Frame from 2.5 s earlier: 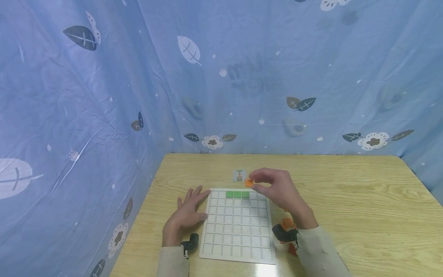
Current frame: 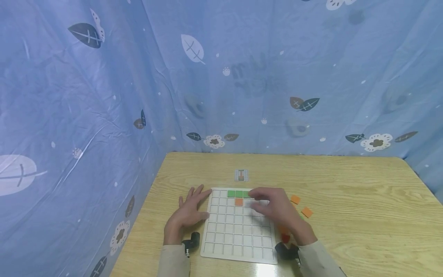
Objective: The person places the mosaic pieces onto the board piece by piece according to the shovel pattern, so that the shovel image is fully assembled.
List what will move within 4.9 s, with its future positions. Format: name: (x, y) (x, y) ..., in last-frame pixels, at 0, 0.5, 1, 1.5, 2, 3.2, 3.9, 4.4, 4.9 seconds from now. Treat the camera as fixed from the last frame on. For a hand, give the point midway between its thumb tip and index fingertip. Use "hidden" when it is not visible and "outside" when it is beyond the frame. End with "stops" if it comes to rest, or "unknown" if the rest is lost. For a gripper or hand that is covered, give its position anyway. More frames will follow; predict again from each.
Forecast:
right hand: (251, 202) (283, 204) (305, 211) (306, 220) stops

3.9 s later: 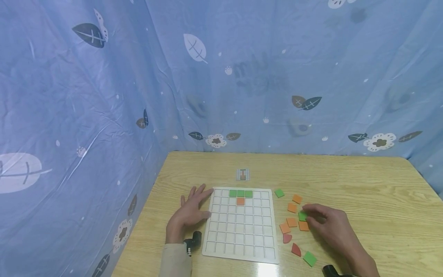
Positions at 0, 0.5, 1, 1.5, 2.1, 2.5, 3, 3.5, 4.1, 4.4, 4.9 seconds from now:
green square tile: (302, 216) (303, 216) (303, 216) (305, 216) (302, 212) (291, 215) (259, 235) (243, 247) (239, 249) stops
right hand: (307, 216) (306, 218) (306, 218) (308, 217) (305, 214) (293, 219) (263, 237) (246, 250) (241, 254) (240, 253) (248, 247)

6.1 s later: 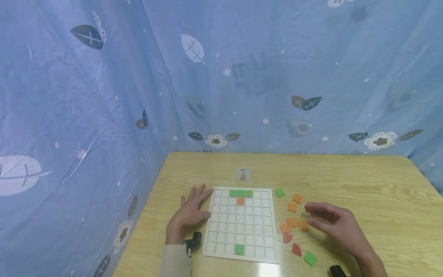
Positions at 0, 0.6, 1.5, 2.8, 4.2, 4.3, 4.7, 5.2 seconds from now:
orange square tile: (303, 225) (303, 225) (303, 226) (301, 217) (246, 202) (244, 203) (241, 208) (240, 209)
right hand: (310, 215) (305, 221) (304, 225) (304, 218) (249, 203) (247, 204) (242, 208) (241, 210)

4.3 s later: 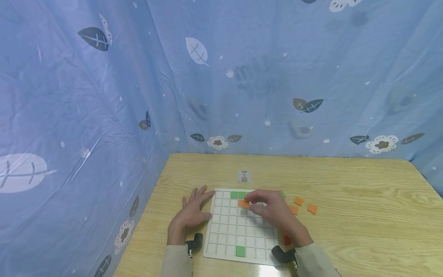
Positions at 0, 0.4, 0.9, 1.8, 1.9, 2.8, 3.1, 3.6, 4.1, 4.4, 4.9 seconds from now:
right hand: (248, 206) (243, 209) (242, 211) (256, 204) (264, 202) (317, 198) (318, 203) (316, 207) stops

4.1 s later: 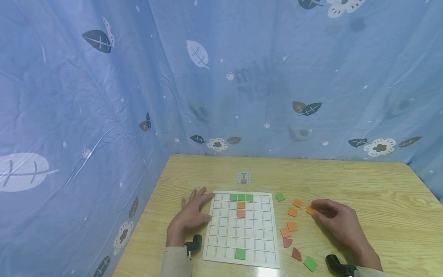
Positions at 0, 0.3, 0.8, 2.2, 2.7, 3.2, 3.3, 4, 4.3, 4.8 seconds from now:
orange square tile: (311, 211) (311, 211) (313, 211) (288, 204) (263, 208) (246, 216) (244, 218) (241, 222) stops
right hand: (314, 210) (314, 211) (315, 211) (292, 205) (265, 211) (250, 219) (248, 220) (242, 224) stops

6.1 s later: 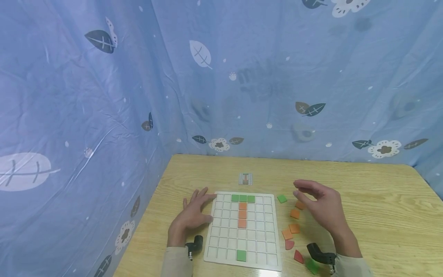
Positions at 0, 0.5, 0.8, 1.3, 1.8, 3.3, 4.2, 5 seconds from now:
orange square tile: (300, 205) (300, 205) (300, 205) (300, 205) (300, 205) (293, 196) (254, 215) (244, 230)
right hand: (297, 190) (305, 193) (305, 198) (303, 204) (303, 204) (297, 197) (258, 217) (244, 230)

